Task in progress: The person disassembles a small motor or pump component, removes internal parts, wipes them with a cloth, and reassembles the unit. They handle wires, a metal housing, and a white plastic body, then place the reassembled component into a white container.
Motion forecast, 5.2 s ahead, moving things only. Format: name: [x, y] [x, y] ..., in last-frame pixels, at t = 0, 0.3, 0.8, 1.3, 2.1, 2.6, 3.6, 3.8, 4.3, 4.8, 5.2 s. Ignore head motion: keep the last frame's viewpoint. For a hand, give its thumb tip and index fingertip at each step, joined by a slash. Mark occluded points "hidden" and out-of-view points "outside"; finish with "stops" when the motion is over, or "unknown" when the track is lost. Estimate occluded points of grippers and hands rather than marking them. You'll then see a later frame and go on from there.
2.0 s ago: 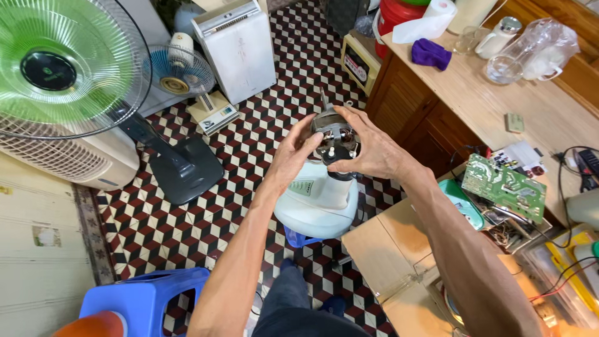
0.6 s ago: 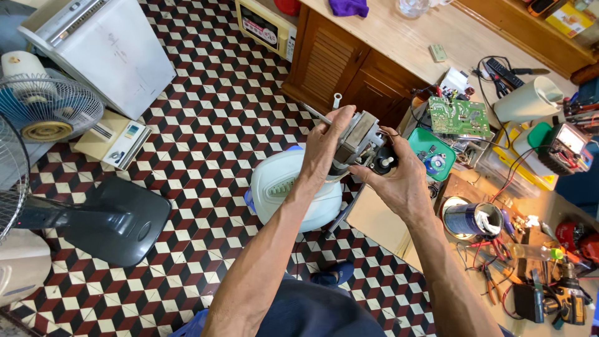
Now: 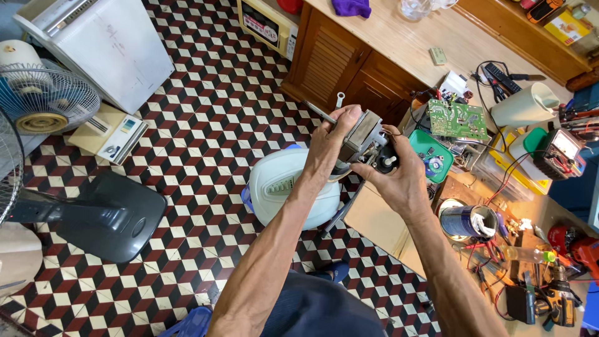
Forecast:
metal fan motor: [361, 139] [359, 143] [357, 142] [350, 133] [330, 127] [339, 132] hidden hidden hidden hidden hidden
blue tin can with white cloth: [468, 222] [468, 222] [468, 222] [468, 222] [468, 222] [468, 222] [468, 222] [468, 222] [468, 222] [456, 209] [497, 195]
left hand: [354, 113]/[358, 112] [354, 119]/[361, 122] [301, 111]/[306, 99] [296, 128]/[299, 126] [275, 150]/[282, 143] [340, 199]/[342, 202] [442, 223]/[430, 225] [421, 220]/[415, 232] [401, 211]/[392, 212] [422, 205]/[409, 212] [404, 212]/[390, 218]
right hand: [354, 169]/[384, 126] [351, 175]/[382, 128] [360, 174]/[399, 132] [381, 151]/[400, 114] [385, 137]/[393, 112] [403, 196]/[393, 188] [484, 258]/[461, 262] [483, 248]/[462, 249] [468, 235]/[453, 236] [449, 220]/[440, 221] [489, 215]/[478, 219]

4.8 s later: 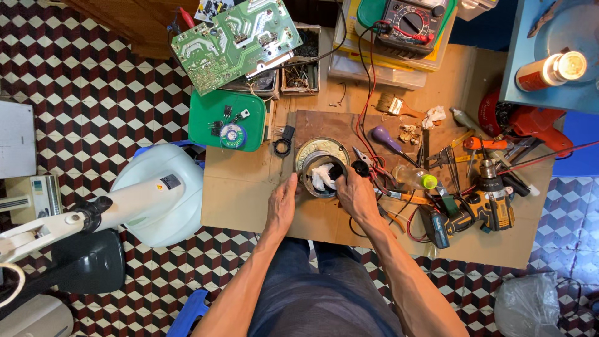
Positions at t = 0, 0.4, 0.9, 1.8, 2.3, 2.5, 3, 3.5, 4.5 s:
blue tin can with white cloth: [323, 175] [380, 124] [365, 122] [318, 179] [333, 184] [351, 132] [354, 90] [366, 96] [366, 96]
white plastic motor housing: outside outside outside outside outside outside outside [314, 70] [277, 199]
round white slotted cover plate: hidden hidden hidden outside outside outside outside [309, 106] [281, 193]
thin cream plastic strip: hidden hidden hidden hidden hidden hidden outside [351, 81] hidden
left hand: [293, 175]/[298, 175] [287, 182]/[290, 181] [287, 182]/[290, 183] [315, 90]/[312, 78] outside outside outside [306, 153]/[301, 144] [283, 221]/[277, 215]
right hand: [341, 173]/[340, 170] [396, 142]/[388, 149] [381, 137]/[371, 142] [355, 188]/[356, 181] [351, 182]/[353, 170] [367, 147]/[364, 137] [368, 97]/[363, 97] [400, 104]/[400, 99] [289, 213]/[295, 206]

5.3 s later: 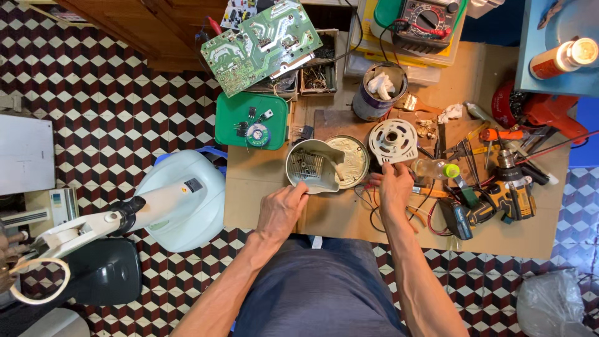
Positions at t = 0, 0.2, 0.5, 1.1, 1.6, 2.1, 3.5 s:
white plastic motor housing: [314, 166] [314, 165] [317, 164] [313, 160] [326, 167] [330, 164] [339, 174]
thin cream plastic strip: [335, 169] [337, 169] [343, 159] [402, 157] [408, 145] [412, 149] [412, 149]
left hand: [307, 197]/[303, 192] [307, 197]/[304, 192] [311, 193]/[306, 189] [303, 191]/[300, 186] [307, 199]/[305, 192] [311, 195]/[309, 186] [322, 134]/[332, 147]
right hand: [387, 162]/[385, 158] [340, 177]/[352, 173] [355, 176]/[358, 178] [406, 177]/[394, 181] [412, 171]/[396, 171] [345, 201]/[365, 171] [359, 161]/[344, 181]

